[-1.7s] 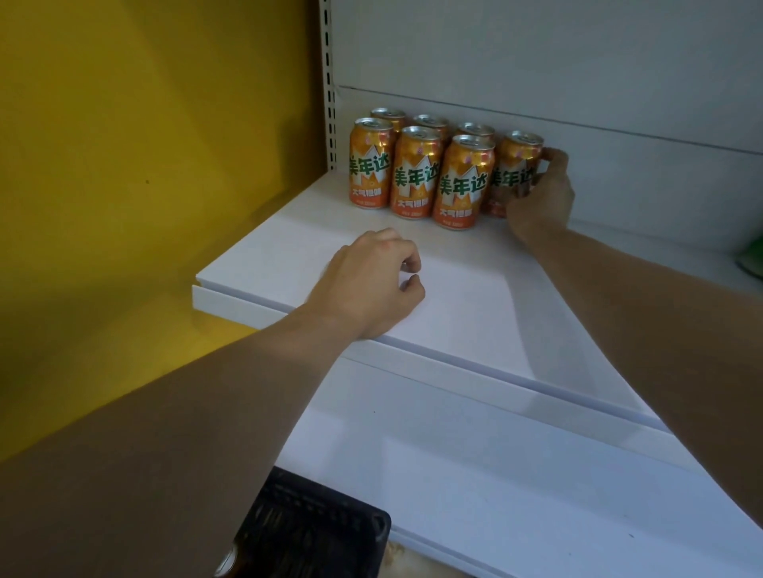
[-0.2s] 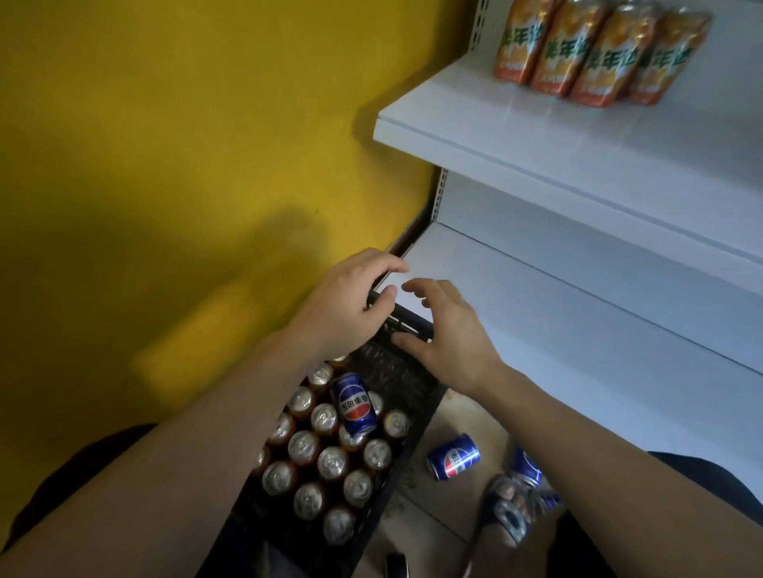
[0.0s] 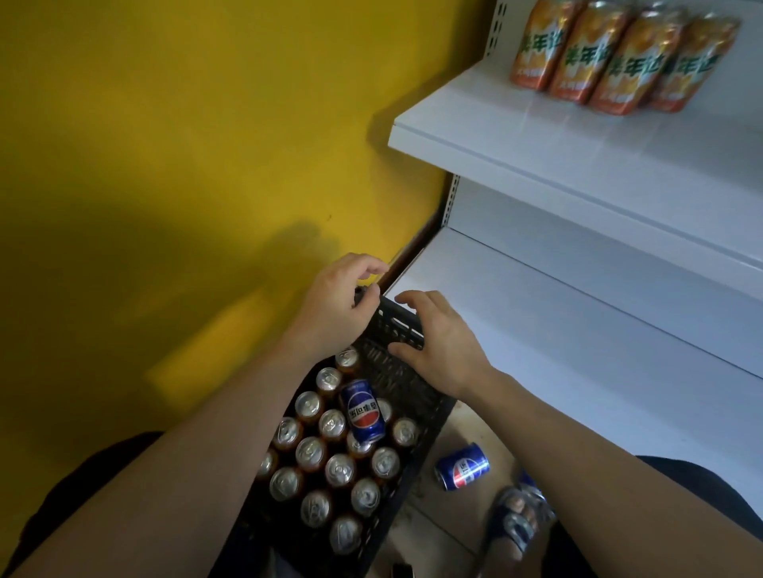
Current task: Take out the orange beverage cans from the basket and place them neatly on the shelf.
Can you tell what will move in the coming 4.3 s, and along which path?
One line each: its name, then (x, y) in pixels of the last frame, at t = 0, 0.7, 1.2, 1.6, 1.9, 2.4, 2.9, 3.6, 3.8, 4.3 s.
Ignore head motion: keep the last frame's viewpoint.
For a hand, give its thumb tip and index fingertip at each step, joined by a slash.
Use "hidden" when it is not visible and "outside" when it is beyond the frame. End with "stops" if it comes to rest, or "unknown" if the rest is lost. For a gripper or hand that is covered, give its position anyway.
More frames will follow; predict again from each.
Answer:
orange Mirinda can: (347, 360) (347, 360) (344, 357) (346, 358) (349, 343) (380, 270) (408, 215) (485, 192) (508, 202) (657, 110)
left hand: (376, 285)/(387, 268) (320, 298)/(325, 275) (321, 301)/(327, 287) (312, 301)/(320, 288) (325, 299)/(336, 283) (379, 311)/(382, 248) (415, 263)/(397, 206) (492, 241)/(470, 182) (527, 250)/(489, 184) (642, 182)/(622, 86)
right hand: (388, 344)/(397, 296) (353, 355)/(359, 331) (345, 367)/(334, 341) (350, 370)/(338, 345) (351, 354)/(339, 330) (380, 281)/(374, 228) (398, 244)/(422, 176) (468, 213)/(503, 147) (485, 218)/(537, 155) (615, 132)/(712, 52)

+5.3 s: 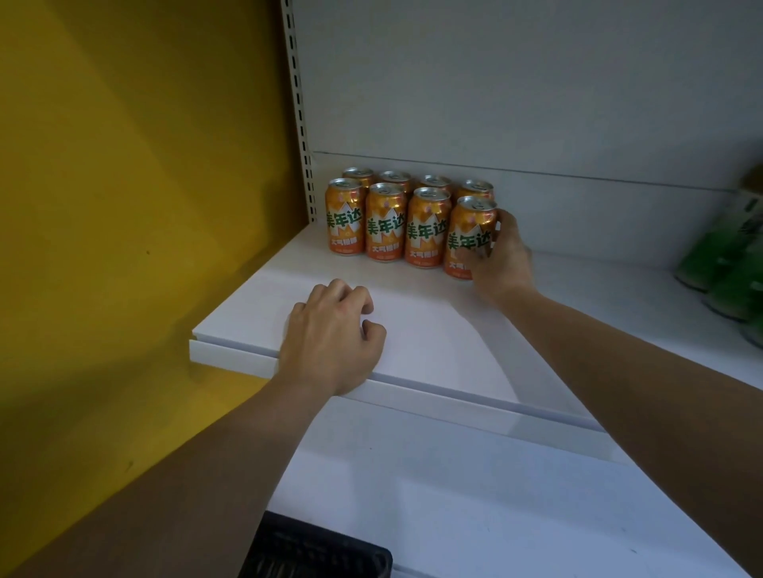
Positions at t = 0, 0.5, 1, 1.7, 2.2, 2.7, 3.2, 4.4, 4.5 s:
orange Mirinda can: outside outside outside outside outside outside outside (209, 445) (249, 402)
left hand: (367, 316)/(365, 306) (369, 316)/(366, 304) (372, 339)/(375, 322) (156, 577)/(181, 503) outside/(157, 559) outside outside (245, 495)/(190, 428) (278, 456)/(233, 387)
right hand: (463, 248)/(489, 213) (461, 244)/(488, 214) (452, 295)/(502, 258) (259, 569)/(297, 463) outside outside outside (192, 493)/(231, 382) (226, 450)/(270, 347)

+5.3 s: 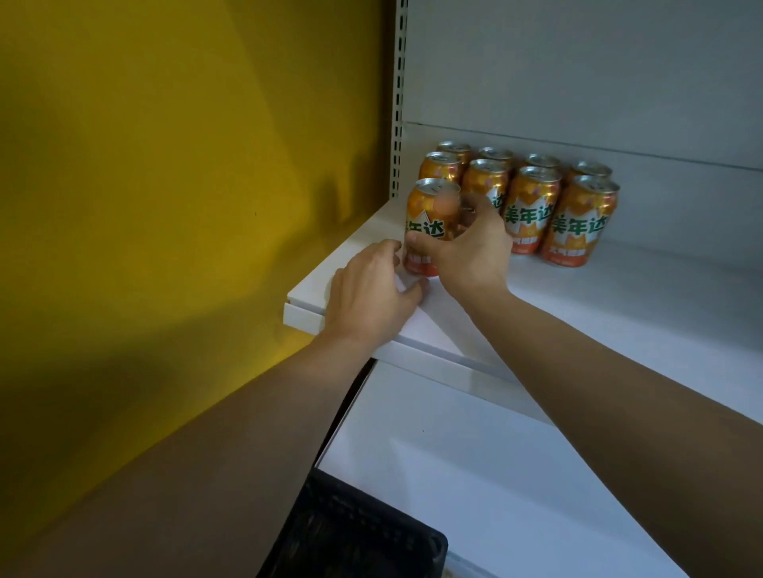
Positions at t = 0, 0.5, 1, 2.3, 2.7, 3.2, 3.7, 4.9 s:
orange Mirinda can: (430, 226) (427, 209) stops
orange Mirinda can: hidden hidden hidden outside outside outside (262, 563) (468, 231)
left hand: (427, 276)/(401, 245) (399, 268)/(389, 256) (398, 267)/(391, 263) outside/(186, 553) outside/(209, 562) outside/(197, 561) outside/(281, 466) (409, 313)/(404, 280)
right hand: (408, 230)/(456, 196) (404, 214)/(461, 184) (400, 220)/(459, 186) outside/(226, 563) outside outside (265, 577)/(262, 500) (445, 238)/(478, 216)

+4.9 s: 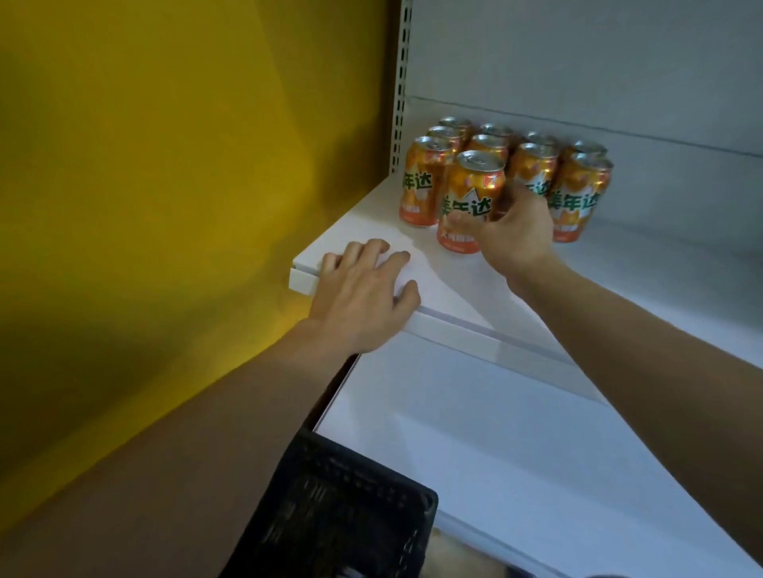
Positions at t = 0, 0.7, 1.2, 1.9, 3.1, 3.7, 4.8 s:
orange Mirinda can: outside outside outside outside outside outside (317, 503)
blue Pepsi can: outside outside outside outside (310, 562) (331, 520) (331, 520)
left hand: (411, 278)/(406, 250) (402, 268)/(399, 248) (404, 270)/(401, 249) (283, 474)/(299, 439) (294, 476)/(303, 452) (293, 472)/(303, 448) (303, 548)/(328, 435)
right hand: (448, 208)/(479, 188) (457, 198)/(496, 176) (459, 229)/(512, 194) (319, 498)/(345, 418) outside/(330, 527) (319, 571)/(347, 506) (303, 543)/(307, 466)

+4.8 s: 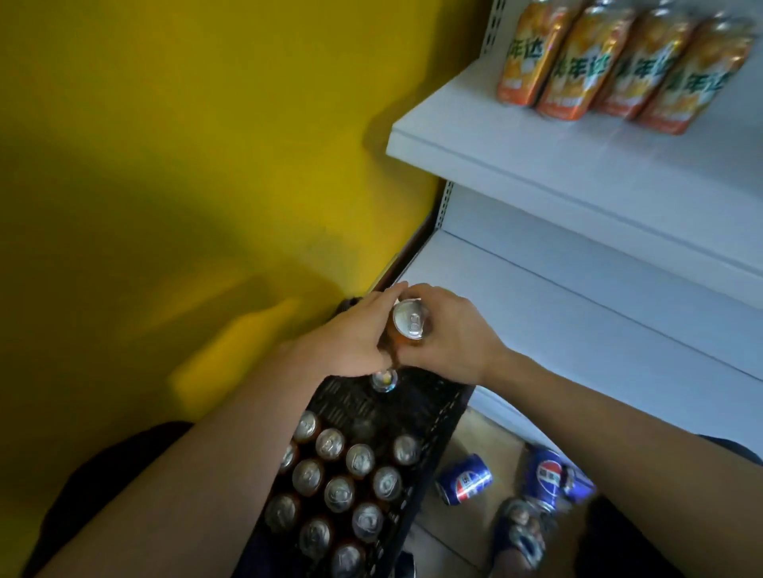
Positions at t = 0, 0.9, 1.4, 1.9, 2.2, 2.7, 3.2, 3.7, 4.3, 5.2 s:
orange Mirinda can: (408, 324) (558, 218) (628, 95) (639, 78) stops
orange Mirinda can: (405, 449) (405, 449) (405, 449) (405, 449) (405, 449) (405, 449) (405, 449) (405, 449) (406, 456) (393, 371)
left hand: (390, 360)/(412, 285) (555, 265)/(541, 191) (529, 139)/(531, 117) (515, 136)/(502, 145) (516, 138)/(503, 145) (513, 142)/(505, 147) (432, 238)/(441, 220) (367, 308)/(379, 286) (374, 321)/(381, 314) (377, 395)/(397, 327)
right hand: (393, 352)/(396, 302) (531, 250)/(558, 184) (589, 105)/(664, 64) (592, 81)/(677, 54) (592, 83)/(684, 50) (577, 155)/(666, 101) (461, 284)/(503, 215) (379, 385)/(384, 333) (398, 451)/(387, 435) (398, 361)/(387, 336)

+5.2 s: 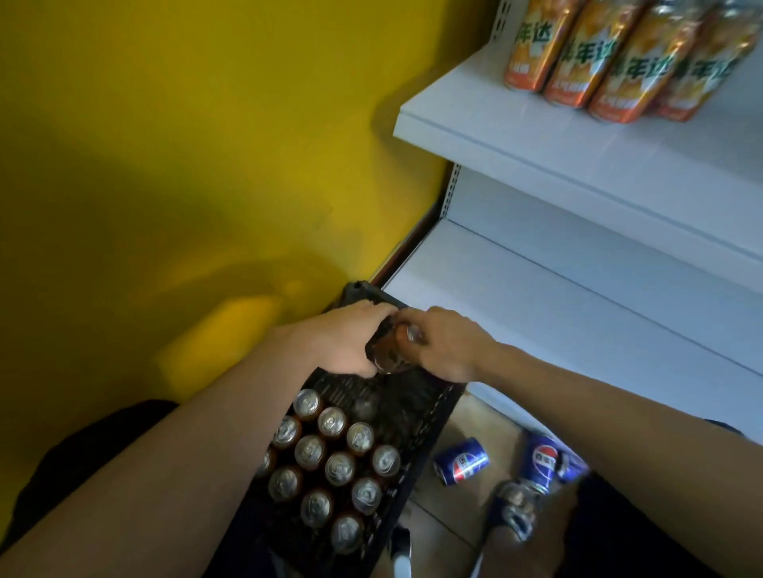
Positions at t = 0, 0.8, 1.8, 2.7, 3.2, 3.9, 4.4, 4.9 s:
orange Mirinda can: (395, 347) (514, 197) (701, 90) (688, 89) stops
orange Mirinda can: (360, 437) (360, 437) (360, 437) (360, 437) (360, 437) (358, 437) (360, 438) (378, 328)
left hand: (379, 369)/(400, 306) (511, 244)/(515, 163) (557, 129)/(539, 136) (557, 139)/(546, 146) (378, 270)/(387, 259) (368, 303)/(374, 287) (339, 305)/(343, 289) (349, 329)/(377, 278)
right hand: (400, 337)/(390, 315) (488, 230)/(530, 166) (674, 97)/(738, 67) (623, 150)/(716, 105) (425, 303)/(473, 229) (361, 432)/(359, 388) (361, 454)/(353, 412) (376, 356)/(374, 308)

